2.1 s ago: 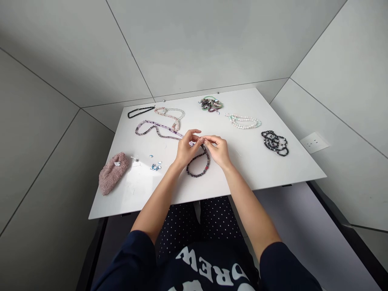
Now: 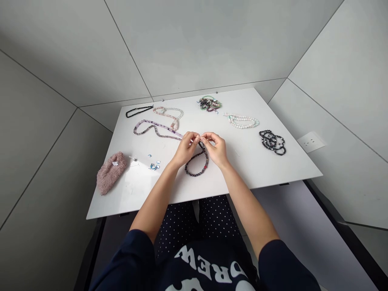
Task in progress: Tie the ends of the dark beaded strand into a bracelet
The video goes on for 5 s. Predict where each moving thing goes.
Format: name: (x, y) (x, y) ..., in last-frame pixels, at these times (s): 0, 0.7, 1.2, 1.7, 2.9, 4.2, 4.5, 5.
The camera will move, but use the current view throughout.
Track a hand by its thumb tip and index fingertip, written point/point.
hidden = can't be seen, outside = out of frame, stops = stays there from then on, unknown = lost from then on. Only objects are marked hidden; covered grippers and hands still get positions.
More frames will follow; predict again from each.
left hand: (201, 137)/(199, 141) (200, 137)/(197, 140) (190, 129)/(185, 135) (188, 128)/(183, 134) (203, 140)/(202, 139) (195, 133)/(190, 132) (189, 130)/(191, 137) (201, 136)/(199, 137)
right hand: (202, 138)/(200, 138) (201, 138)/(200, 139) (212, 131)/(212, 133) (214, 131)/(216, 133) (206, 133)/(204, 132) (197, 141)/(196, 144) (201, 137)/(200, 139) (201, 138)/(201, 138)

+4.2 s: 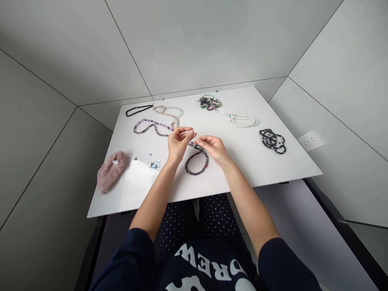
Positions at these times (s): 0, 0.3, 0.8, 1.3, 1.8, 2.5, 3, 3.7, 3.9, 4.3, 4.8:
left hand: (195, 132)/(190, 131) (189, 129)/(191, 136) (201, 135)/(199, 136) (201, 135)/(200, 136) (203, 137)/(196, 133) (200, 137)/(198, 138) (198, 137)/(197, 138) (199, 138)/(200, 141) stops
right hand: (197, 140)/(197, 142) (201, 136)/(200, 138) (201, 136)/(201, 137) (205, 134)/(205, 135) (201, 137)/(200, 139) (198, 139)/(198, 139) (199, 138)/(201, 136) (202, 137)/(205, 136) (202, 136)/(207, 136) (200, 138)/(200, 139) (200, 138)/(199, 139)

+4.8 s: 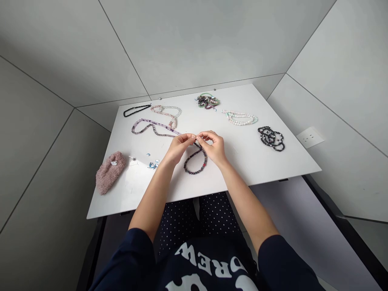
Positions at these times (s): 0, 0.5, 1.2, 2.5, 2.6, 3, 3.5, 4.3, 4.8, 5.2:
left hand: (198, 136)/(196, 141) (191, 131)/(189, 133) (188, 127)/(185, 132) (192, 129)/(188, 134) (191, 129)/(188, 133) (194, 132)/(193, 133) (200, 137)/(200, 138) (195, 132)/(194, 135) (190, 129)/(189, 132) (189, 129)/(187, 131)
right hand: (198, 137)/(197, 138) (204, 132)/(204, 134) (209, 128)/(211, 130) (211, 127)/(212, 130) (209, 128)/(209, 130) (205, 131)/(204, 132) (204, 131)/(203, 130) (196, 138)/(194, 138) (198, 135)/(198, 136) (202, 134)/(201, 133)

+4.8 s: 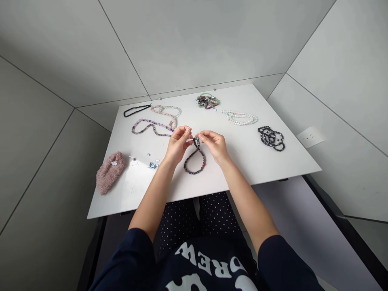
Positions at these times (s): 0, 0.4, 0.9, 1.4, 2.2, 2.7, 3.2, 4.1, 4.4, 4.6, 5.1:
left hand: (191, 129)/(189, 132) (189, 129)/(187, 131) (199, 135)/(197, 134) (199, 136)/(194, 129) (196, 134)/(192, 137) (198, 136)/(194, 138) (198, 137)/(195, 139) stops

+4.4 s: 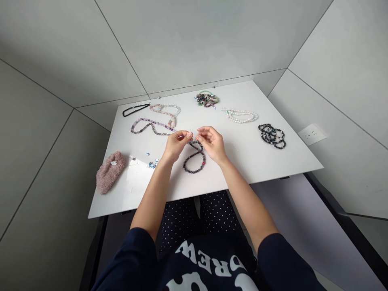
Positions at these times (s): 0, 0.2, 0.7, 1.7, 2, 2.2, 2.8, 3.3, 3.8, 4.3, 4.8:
left hand: (194, 133)/(191, 137) (195, 133)/(192, 138) (196, 135)/(193, 140) (198, 134)/(194, 138) (198, 135)/(197, 137) (198, 134)/(197, 138) (196, 131)/(198, 137) (196, 131)/(197, 139) (184, 124)/(186, 131) (193, 131)/(188, 137) (192, 131)/(186, 137)
right hand: (196, 136)/(199, 131) (196, 136)/(198, 132) (196, 136)/(199, 132) (198, 134)/(202, 130) (198, 134)/(202, 131) (197, 134)/(201, 132) (197, 136)/(196, 136) (196, 137)/(195, 137) (206, 128)/(207, 131) (208, 127)/(209, 129) (211, 125)/(211, 129)

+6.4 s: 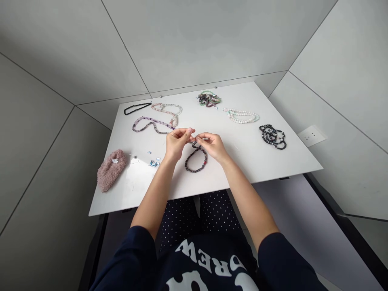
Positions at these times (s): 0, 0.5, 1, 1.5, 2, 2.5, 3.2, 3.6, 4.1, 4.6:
left hand: (193, 129)/(191, 133) (186, 127)/(187, 131) (201, 133)/(199, 132) (197, 129)/(195, 132) (203, 135)/(202, 134) (201, 135)/(199, 132) (196, 134)/(195, 136) (198, 137)/(197, 139) (199, 135)/(200, 138) (198, 134)/(196, 139)
right hand: (195, 138)/(195, 140) (203, 130)/(201, 132) (201, 132)/(200, 133) (204, 130)/(203, 130) (202, 132)/(202, 132) (199, 136)/(197, 136) (199, 138)/(202, 129) (200, 136)/(203, 129) (202, 133)/(205, 130) (200, 137)/(198, 136)

